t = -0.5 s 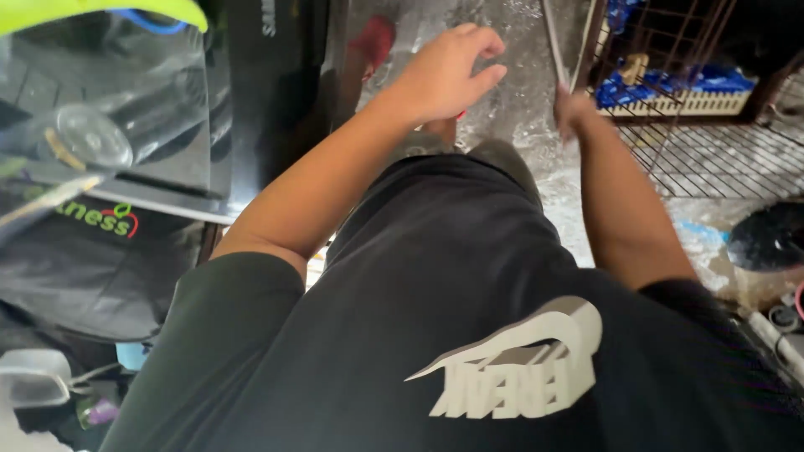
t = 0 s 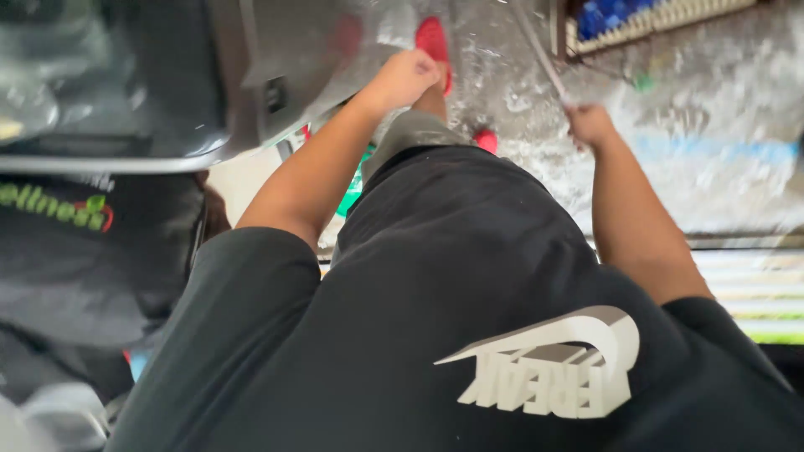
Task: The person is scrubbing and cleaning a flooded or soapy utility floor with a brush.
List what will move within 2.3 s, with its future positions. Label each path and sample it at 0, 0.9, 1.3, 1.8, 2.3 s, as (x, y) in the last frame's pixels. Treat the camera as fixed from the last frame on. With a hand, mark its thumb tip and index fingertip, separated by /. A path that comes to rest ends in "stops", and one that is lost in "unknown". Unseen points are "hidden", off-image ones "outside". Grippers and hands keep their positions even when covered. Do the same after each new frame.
long-handled floor brush with metal pole: (539, 53) (506, 85) outside outside (546, 47)
left hand: (438, 73)/(434, 69) (419, 84)/(419, 80) outside outside outside
right hand: (562, 104)/(565, 123) (534, 173)/(535, 173) (554, 72)/(559, 65) (565, 78)/(573, 81) (551, 113)/(555, 113)

